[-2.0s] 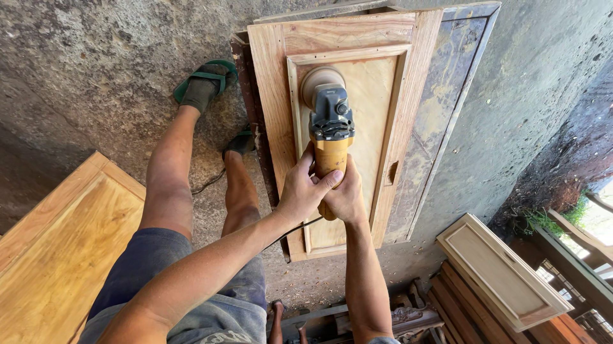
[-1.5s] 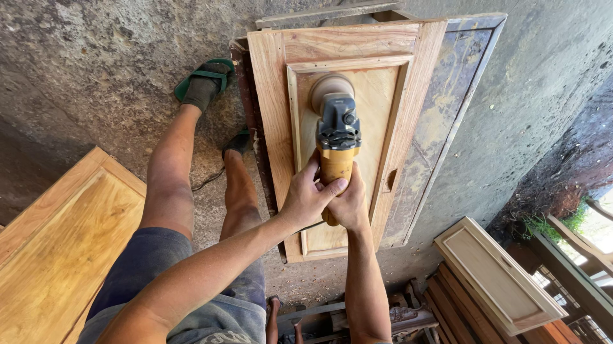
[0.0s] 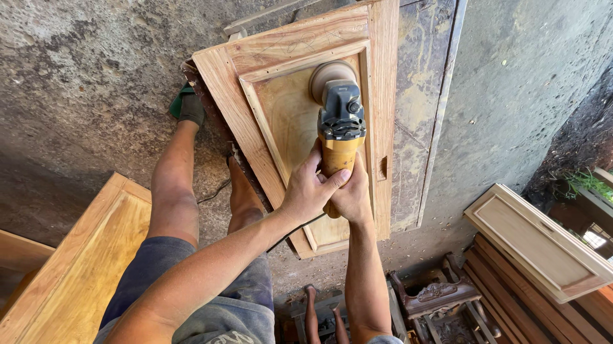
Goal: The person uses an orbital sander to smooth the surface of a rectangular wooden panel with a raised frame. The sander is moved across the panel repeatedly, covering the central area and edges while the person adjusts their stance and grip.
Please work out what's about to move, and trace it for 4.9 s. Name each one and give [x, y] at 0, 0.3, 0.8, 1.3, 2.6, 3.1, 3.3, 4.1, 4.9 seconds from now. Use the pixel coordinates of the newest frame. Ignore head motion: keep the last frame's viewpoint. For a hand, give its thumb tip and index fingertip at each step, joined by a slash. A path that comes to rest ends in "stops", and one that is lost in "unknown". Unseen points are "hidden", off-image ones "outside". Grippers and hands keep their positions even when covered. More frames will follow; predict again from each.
yellow and black power sander: [341, 140] [346, 142] [320, 142] [300, 138] [299, 146] [308, 138] [300, 120] [295, 118] [311, 163]
left hand: [350, 172]/[334, 135] [351, 174]/[331, 136] [324, 175]/[307, 139] [304, 171]/[292, 139] [302, 175]/[288, 141] [309, 172]/[292, 135] [304, 153]/[284, 110] [298, 151]/[277, 112] [314, 193]/[301, 160]
right hand: [319, 173]/[334, 149] [319, 175]/[336, 147] [298, 178]/[312, 155] [281, 173]/[295, 148] [281, 177]/[295, 156] [282, 172]/[299, 146] [278, 154]/[295, 124] [271, 153]/[286, 125] [290, 191]/[305, 168]

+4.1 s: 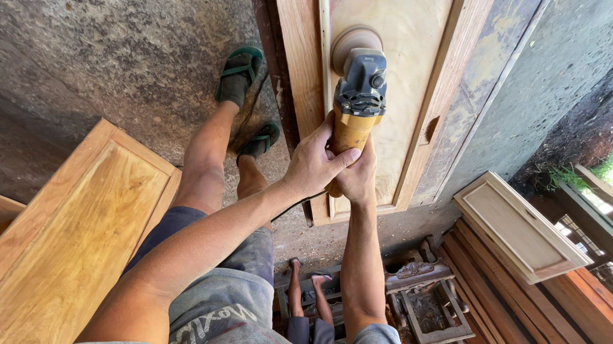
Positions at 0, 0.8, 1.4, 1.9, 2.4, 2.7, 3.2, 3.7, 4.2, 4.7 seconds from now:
yellow and black power sander: [358, 116] [360, 162] [376, 191] [357, 161] [340, 97] [330, 124] [346, 180] [351, 148] [347, 56] [348, 132]
left hand: [360, 152]/[339, 107] [362, 192]/[349, 157] [367, 220]/[368, 187] [350, 195]/[351, 153] [338, 144]/[329, 113] [329, 165]/[326, 127] [339, 208]/[342, 178] [345, 182]/[348, 139] [343, 108]/[341, 65] [339, 166]/[341, 131]
right hand: [326, 149]/[345, 121] [334, 187]/[351, 165] [340, 203]/[354, 187] [319, 179]/[335, 165] [306, 138]/[325, 117] [303, 155]/[320, 136] [317, 192]/[331, 181] [315, 159]/[326, 151] [306, 89]/[322, 79] [325, 149]/[336, 141]

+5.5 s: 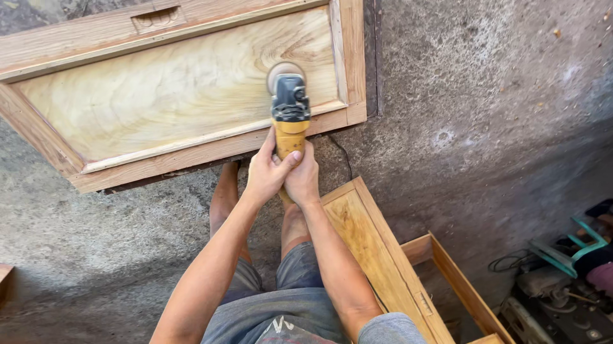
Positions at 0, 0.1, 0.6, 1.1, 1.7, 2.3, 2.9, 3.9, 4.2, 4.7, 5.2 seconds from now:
yellow and black power sander: [290, 122] [299, 120] [316, 120] [282, 129] [295, 125] [227, 137] [240, 133] [243, 127] [152, 145] [182, 132] [215, 126]
left hand: [298, 155]/[274, 123] [306, 154]/[283, 120] [316, 154]/[296, 117] [288, 162]/[265, 127] [291, 158]/[276, 123] [234, 168]/[216, 138] [243, 164]/[229, 134] [246, 161]/[226, 132] [165, 171]/[154, 150] [190, 159]/[179, 136] [233, 149]/[217, 128]
right hand: [273, 154]/[295, 141] [279, 154]/[300, 142] [288, 150]/[310, 138] [260, 160]/[282, 146] [272, 155]/[289, 139] [214, 170]/[237, 152] [232, 165]/[249, 147] [236, 162]/[253, 144] [162, 178]/[177, 155] [189, 166]/[204, 142] [228, 155]/[240, 133]

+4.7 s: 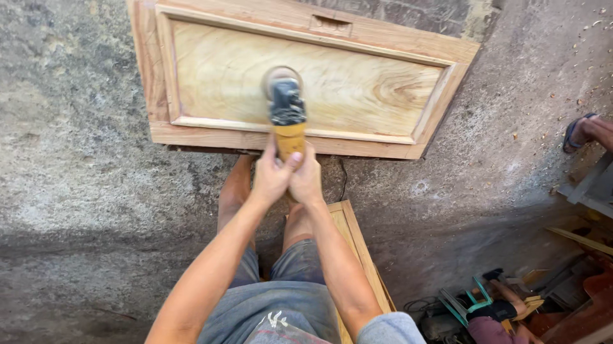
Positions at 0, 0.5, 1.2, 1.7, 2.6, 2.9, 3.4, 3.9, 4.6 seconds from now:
yellow and black power sander: [288, 125] [317, 129] [370, 125] [399, 126] [290, 115] [357, 124] [349, 142] [353, 127] [253, 111]
left hand: [301, 153]/[282, 127] [337, 154]/[319, 131] [389, 154]/[368, 129] [415, 154]/[391, 123] [315, 141]/[298, 120] [366, 150]/[342, 123] [366, 164]/[346, 141] [359, 156]/[332, 125] [261, 142]/[236, 118]
right hand: [280, 158]/[297, 139] [316, 157]/[328, 140] [363, 155]/[374, 141] [383, 152]/[393, 142] [298, 146]/[307, 130] [345, 152]/[359, 137] [341, 167]/[353, 151] [338, 157]/[352, 144] [247, 143]/[261, 127]

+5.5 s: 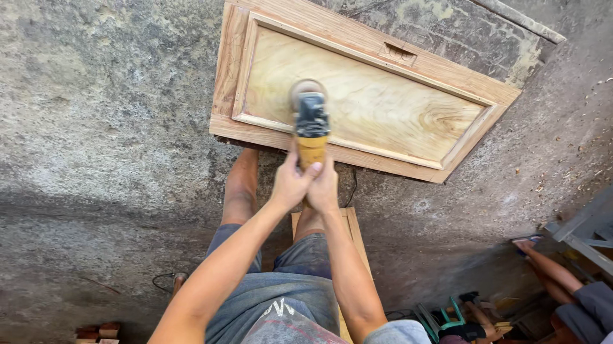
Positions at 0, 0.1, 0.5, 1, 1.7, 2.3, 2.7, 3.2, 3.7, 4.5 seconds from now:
yellow and black power sander: [312, 138] [342, 141] [313, 116] [311, 114] [423, 145] [431, 149] [446, 171] [369, 184] [283, 179] [271, 177]
left hand: [319, 165]/[300, 135] [343, 168]/[324, 134] [321, 147]/[300, 117] [325, 145]/[303, 114] [434, 172]/[408, 141] [443, 177]/[420, 148] [451, 200]/[431, 165] [377, 212]/[359, 178] [292, 208]/[274, 177] [276, 203]/[258, 174]
right hand: [305, 166]/[316, 152] [328, 164]/[338, 154] [303, 147]/[316, 135] [301, 150]/[319, 131] [407, 172]/[422, 157] [415, 175]/[426, 167] [424, 193]/[435, 183] [352, 208]/[366, 192] [278, 205]/[289, 188] [261, 200]/[274, 187]

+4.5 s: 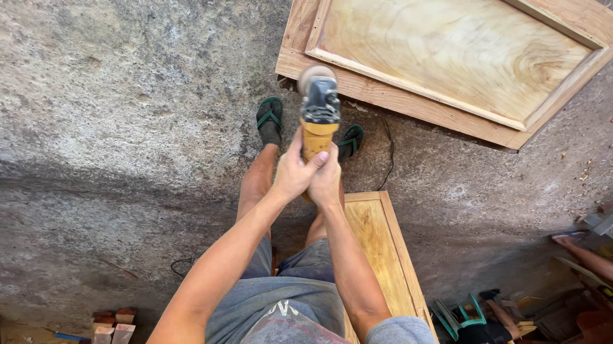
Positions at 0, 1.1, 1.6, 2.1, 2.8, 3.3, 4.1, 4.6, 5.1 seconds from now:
yellow and black power sander: [319, 124] [313, 125] [325, 122] [306, 120] [304, 123] [348, 132] [367, 133] [359, 133] [404, 143]
left hand: [327, 153]/[304, 121] [322, 155]/[298, 124] [332, 155]/[310, 121] [319, 150]/[296, 120] [320, 154]/[302, 124] [354, 163]/[334, 130] [380, 166]/[354, 133] [379, 164]/[359, 135] [419, 175]/[394, 141]
right hand: [305, 153]/[319, 139] [302, 154]/[315, 140] [315, 152]/[326, 140] [296, 154]/[313, 136] [299, 154]/[314, 137] [331, 160]/[346, 148] [354, 165]/[367, 151] [352, 163]/[364, 148] [388, 172]/[400, 159]

